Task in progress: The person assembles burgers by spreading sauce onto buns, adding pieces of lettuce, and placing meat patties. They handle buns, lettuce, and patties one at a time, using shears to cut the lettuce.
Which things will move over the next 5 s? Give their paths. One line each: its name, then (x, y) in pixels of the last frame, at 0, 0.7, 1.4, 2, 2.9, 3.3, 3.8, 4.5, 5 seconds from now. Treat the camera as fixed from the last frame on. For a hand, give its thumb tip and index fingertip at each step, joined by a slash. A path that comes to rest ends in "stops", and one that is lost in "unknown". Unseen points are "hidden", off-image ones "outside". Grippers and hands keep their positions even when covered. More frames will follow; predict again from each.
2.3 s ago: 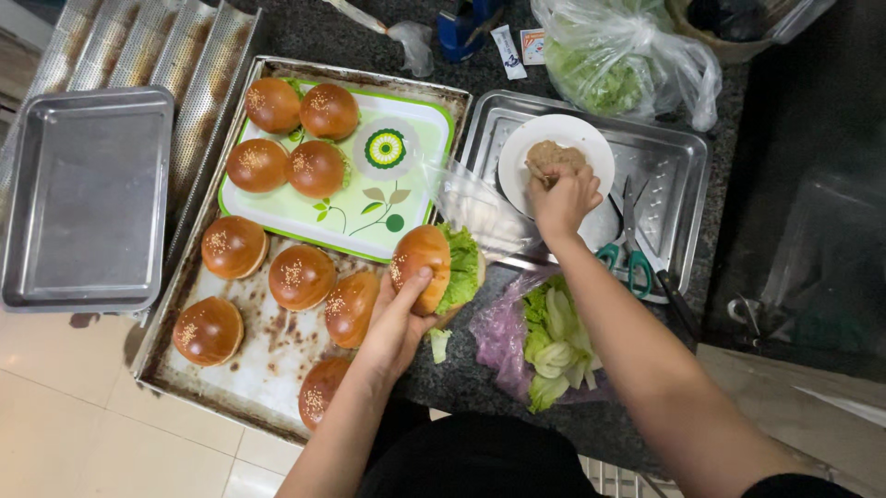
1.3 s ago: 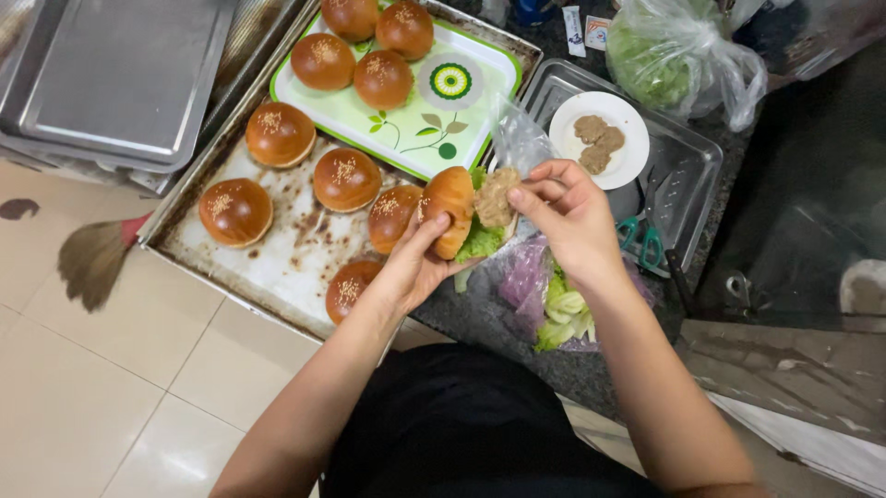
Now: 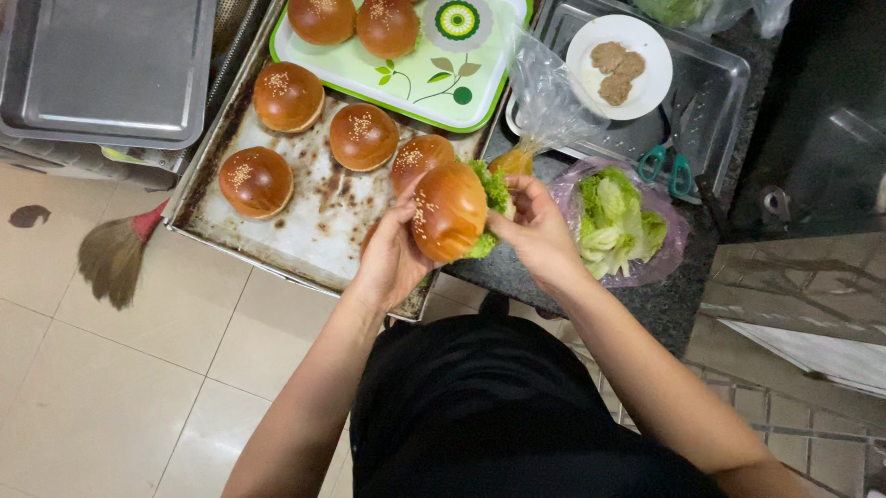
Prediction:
sesame bun with lettuce: (451, 210) (340, 211) (357, 214) stops
large green lettuce leaf: hidden hidden (611, 198) (611, 198) (611, 198) (611, 198) (611, 198) (606, 200) (659, 204)
pale green lettuce leaves: (606, 235) (606, 235) (606, 235) (635, 217) (623, 223) (606, 236) (614, 238) stops
left hand: (406, 201)/(432, 170) (319, 196)/(310, 188) (506, 220)/(509, 197) (562, 243)/(568, 227) (583, 245)/(599, 216) (592, 241)/(618, 213) (576, 242)/(590, 221) (582, 240)/(597, 219) (656, 235)/(633, 216)
right hand: (488, 214)/(497, 180) (531, 201)/(528, 192) (643, 240)/(655, 230) (656, 231)/(681, 205) (657, 242)/(663, 220) (610, 257)/(611, 224) (648, 230)/(649, 220) (632, 213)/(646, 207) (689, 227)/(686, 233)

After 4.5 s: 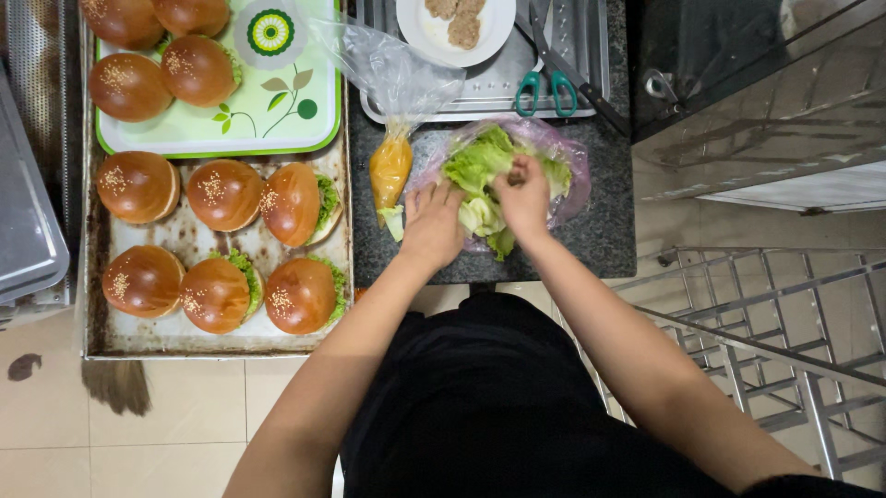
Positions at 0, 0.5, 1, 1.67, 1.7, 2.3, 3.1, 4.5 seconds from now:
large green lettuce leaf: (480, 160) (514, 157) (479, 183) (452, 216) (451, 216) (395, 248) (366, 256) (397, 195)
teal-handled shears: (541, 69) (541, 69) (541, 69) (541, 69) (541, 69) (541, 69) (541, 69) (561, 101)
left hand: (454, 224)/(463, 195) (501, 205)/(481, 188) (460, 216)/(459, 209) (416, 215)/(434, 218) (415, 216)/(433, 219) (389, 259)/(397, 256) (365, 272)/(365, 267) (403, 201)/(403, 203)
right hand: (498, 173)/(510, 160) (533, 182)/(536, 187) (478, 208)/(480, 193) (456, 221)/(445, 215) (454, 222)/(443, 216) (403, 257)/(399, 240) (409, 247)/(405, 233) (553, 134)/(558, 126)

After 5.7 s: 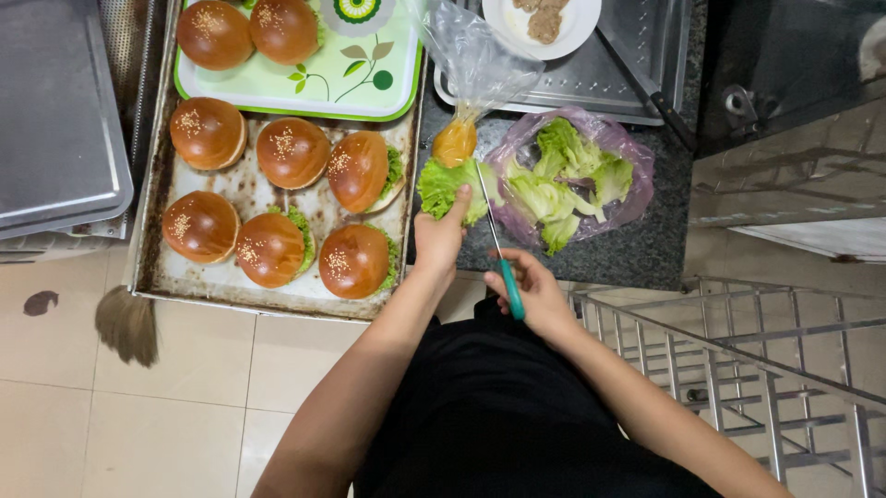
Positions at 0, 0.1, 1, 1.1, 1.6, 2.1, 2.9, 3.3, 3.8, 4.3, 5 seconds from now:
sesame bun: (292, 152) (292, 152) (292, 152) (292, 152) (292, 152) (292, 152) (292, 152) (302, 139) (286, 145) (378, 194) (389, 198)
large green lettuce leaf: (454, 190) (460, 195) (441, 185) (433, 184) (419, 175) (420, 183) (464, 177) (484, 182) (495, 188) (507, 188) (524, 187)
teal-handled shears: (501, 259) (504, 255) (616, 80) (608, 88) (583, 94) stops
left hand: (465, 188)/(466, 201) (470, 195)/(472, 208) (450, 196)/(447, 189) (446, 195)/(437, 189) (434, 191)/(426, 183) (431, 195)/(427, 185) (436, 229)/(434, 183) (331, 172)/(259, 104) (310, 158)/(260, 134) (400, 218)/(345, 164) (398, 228)/(353, 168)
right hand: (487, 279)/(489, 256) (492, 273)/(494, 253) (608, 97)/(629, 76) (606, 110)/(633, 108) (445, 197)/(451, 210) (446, 201)/(445, 212) (471, 181)/(462, 177) (490, 184)/(486, 178) (498, 184)/(495, 183) (454, 179)/(454, 153) (477, 114)/(477, 120)

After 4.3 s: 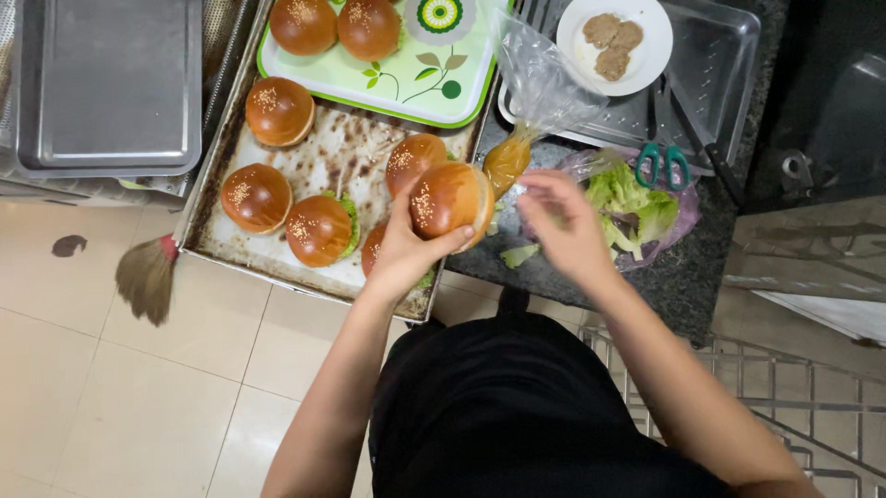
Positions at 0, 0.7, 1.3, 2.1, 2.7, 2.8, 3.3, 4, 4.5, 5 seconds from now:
sesame bun: (451, 206) (460, 212) (457, 215) (493, 211) (488, 206) (490, 211) (475, 222) (491, 219) (498, 205) (487, 197)
large green lettuce leaf: (566, 220) (581, 222) (581, 222) (581, 222) (581, 222) (581, 222) (581, 222) (581, 222) (596, 204) (546, 202)
piping bag of yellow sauce: (511, 155) (511, 155) (612, 130) (582, 205) (589, 223) (606, 182) (584, 152) (527, 137) stops
left hand: (469, 232)/(423, 172) (465, 241)/(428, 177) (453, 237)/(428, 181) (489, 242)/(475, 166) (481, 236)/(465, 162) (480, 239)/(462, 167) (475, 250)/(452, 179) (486, 242)/(468, 179) (495, 230)/(471, 168) (489, 225)/(464, 165)
right hand: (524, 204)/(528, 179) (544, 144)/(542, 150) (666, 89)/(631, 94) (662, 127)/(617, 194) (664, 139)/(630, 214) (711, 92)/(657, 162) (605, 106)/(597, 115) (582, 207)/(610, 199) (599, 211)/(610, 197) (546, 207)/(574, 164)

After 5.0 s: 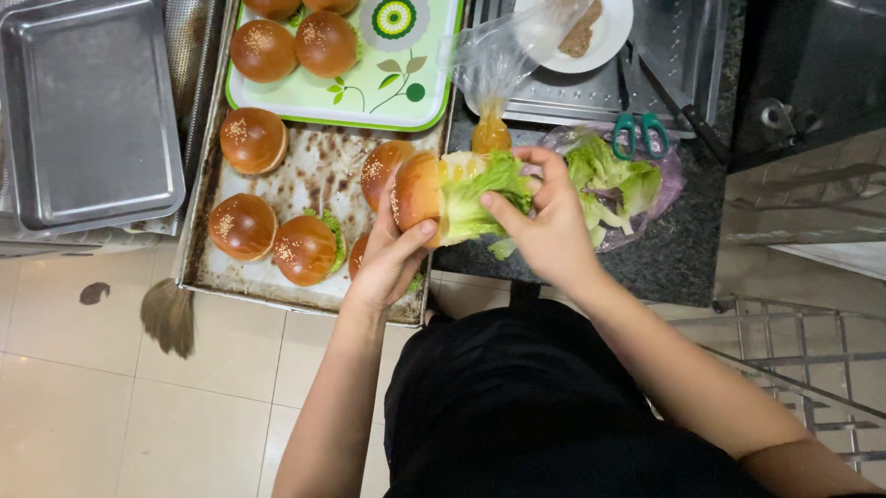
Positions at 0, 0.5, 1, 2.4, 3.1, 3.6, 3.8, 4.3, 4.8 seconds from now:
sesame bun: (431, 196) (426, 200) (429, 205) (462, 166) (497, 132) (483, 131) (474, 137) (444, 181) (422, 211)
brown meat patty: (574, 41) (574, 41) (574, 41) (574, 41) (590, 26) (624, 19) (583, 61) (493, 157) hidden
large green lettuce leaf: (483, 195) (475, 184) (477, 201) (509, 166) (543, 122) (532, 123) (523, 128) (495, 165) (465, 200)
left hand: (434, 226)/(406, 167) (441, 238)/(399, 163) (444, 246)/(400, 167) (483, 196)/(441, 125) (520, 151)/(476, 89) (503, 156)/(461, 93) (495, 165)/(454, 101) (469, 225)/(413, 144) (372, 218)/(381, 168)
right hand: (483, 200)/(505, 152) (463, 195)/(501, 149) (461, 238)/(452, 181) (496, 196)/(496, 144) (577, 41)/(604, 31) (613, 24)/(633, 21) (598, 71)/(609, 58) (484, 168)/(497, 137) (502, 169)/(473, 176)

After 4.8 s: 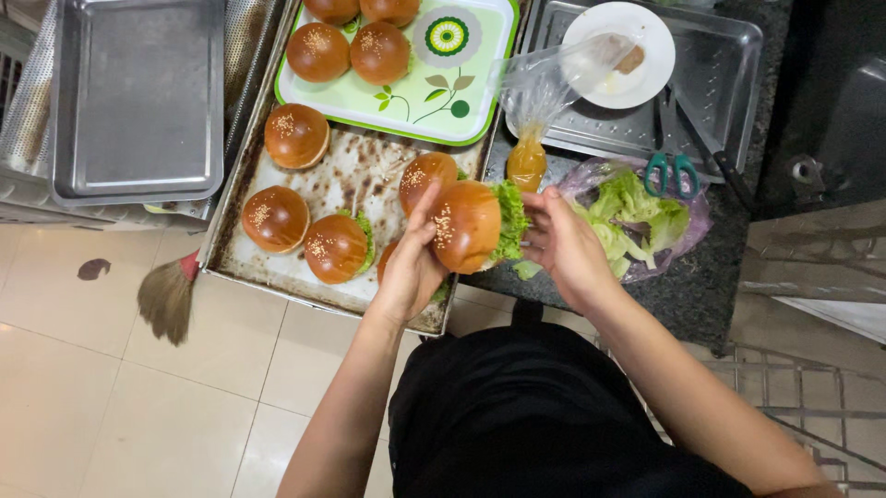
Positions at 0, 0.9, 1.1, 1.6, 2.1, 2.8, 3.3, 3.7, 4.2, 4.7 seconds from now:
sesame bun: (467, 225) (377, 172) (361, 171) (380, 180) stops
sesame bun: (296, 136) (296, 136) (296, 136) (296, 136) (306, 141) (384, 199) (492, 245) (571, 263) (569, 257) (504, 275)
large green lettuce leaf: (509, 220) (406, 178) (392, 173) (411, 187) stops
piping bag of yellow sauce: (527, 155) (527, 155) (527, 155) (538, 131) (554, 152) (556, 204) (585, 281) (753, 302) (771, 270) (586, 200)
left hand: (429, 225)/(438, 180) (359, 155)/(364, 149) (345, 154)/(329, 137) (341, 162)/(316, 140) (332, 154)/(262, 116) (374, 225)/(358, 152) (487, 276)/(485, 205) (573, 302)/(566, 223) (573, 293)/(551, 216) (516, 307)/(484, 236)
right hand: (555, 193)/(520, 198) (542, 225)/(524, 222) (545, 222)/(533, 218) (505, 144)/(548, 139) (553, 132)/(563, 127) (671, 164)/(617, 176) (683, 196)/(622, 261) (810, 202)/(742, 274) (821, 181)/(776, 239) (570, 177)/(586, 163)

